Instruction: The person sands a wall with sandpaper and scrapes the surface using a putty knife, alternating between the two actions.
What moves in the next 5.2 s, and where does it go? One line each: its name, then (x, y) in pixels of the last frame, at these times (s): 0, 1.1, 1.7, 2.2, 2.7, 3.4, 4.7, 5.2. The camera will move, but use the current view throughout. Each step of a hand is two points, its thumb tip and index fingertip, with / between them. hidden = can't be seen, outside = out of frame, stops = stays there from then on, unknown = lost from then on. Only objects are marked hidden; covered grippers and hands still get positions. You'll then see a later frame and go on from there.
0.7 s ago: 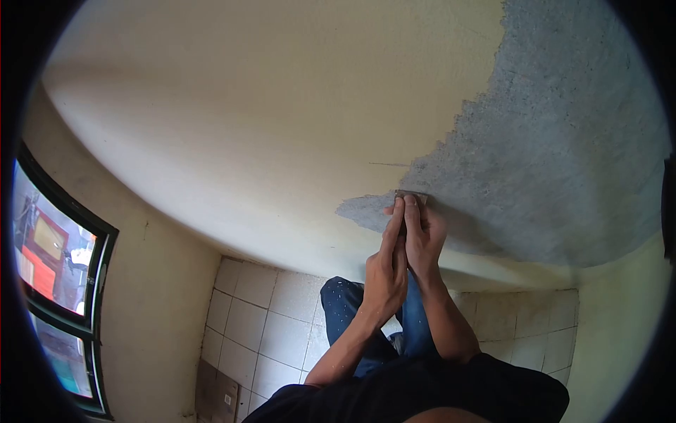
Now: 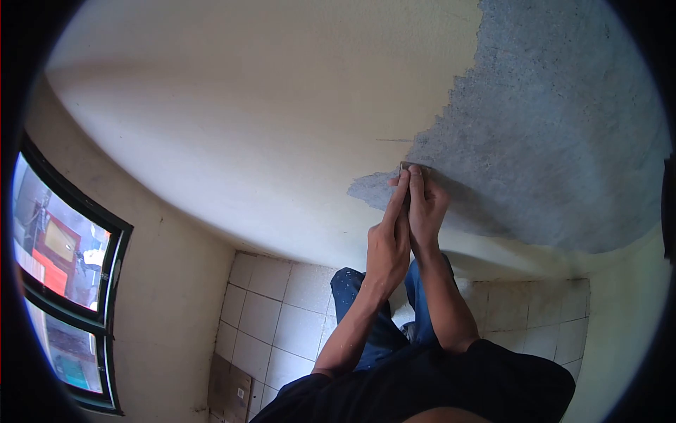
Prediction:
metal putty knife: (407, 173) (413, 164) (416, 150) (418, 165) (412, 161) (412, 171) (408, 153) (409, 170)
left hand: (402, 211)/(402, 176) (406, 205)/(409, 168) (409, 202)/(414, 165) (411, 202)/(414, 167) (409, 204)/(411, 168) (410, 210)/(411, 175) (407, 201)/(408, 163) (408, 208)/(407, 173)
right hand: (415, 168)/(397, 174) (421, 156)/(402, 169) (425, 147)/(405, 161) (424, 153)/(405, 169) (420, 154)/(401, 171) (418, 161)/(402, 177) (417, 146)/(400, 162) (414, 159)/(400, 173)

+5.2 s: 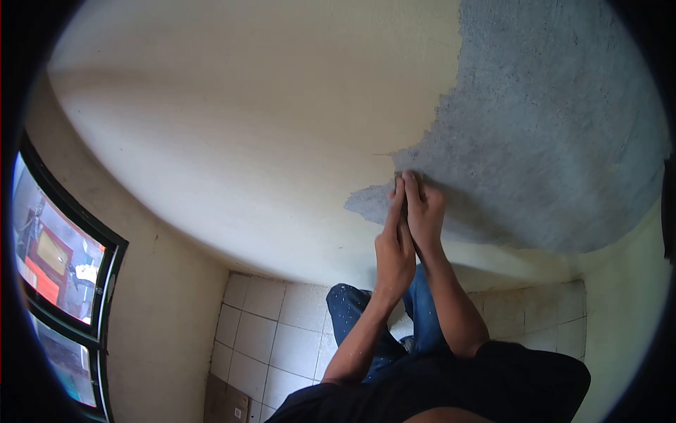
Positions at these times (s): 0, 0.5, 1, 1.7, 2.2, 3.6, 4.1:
metal putty knife: (401, 181) (397, 183) (399, 192) (399, 190) (394, 170) (392, 179) (257, 304)
left hand: (402, 215)/(400, 184) (399, 221)/(397, 191) (397, 224)/(395, 194) (397, 219)/(389, 185) (397, 214)/(389, 178) (392, 219)/(387, 184) (265, 298)/(265, 288)
right hand: (406, 171)/(393, 185) (403, 175)/(390, 187) (402, 183)/(392, 194) (404, 175)/(392, 188) (401, 161)/(391, 178) (396, 172)/(386, 187) (558, 240)/(547, 240)

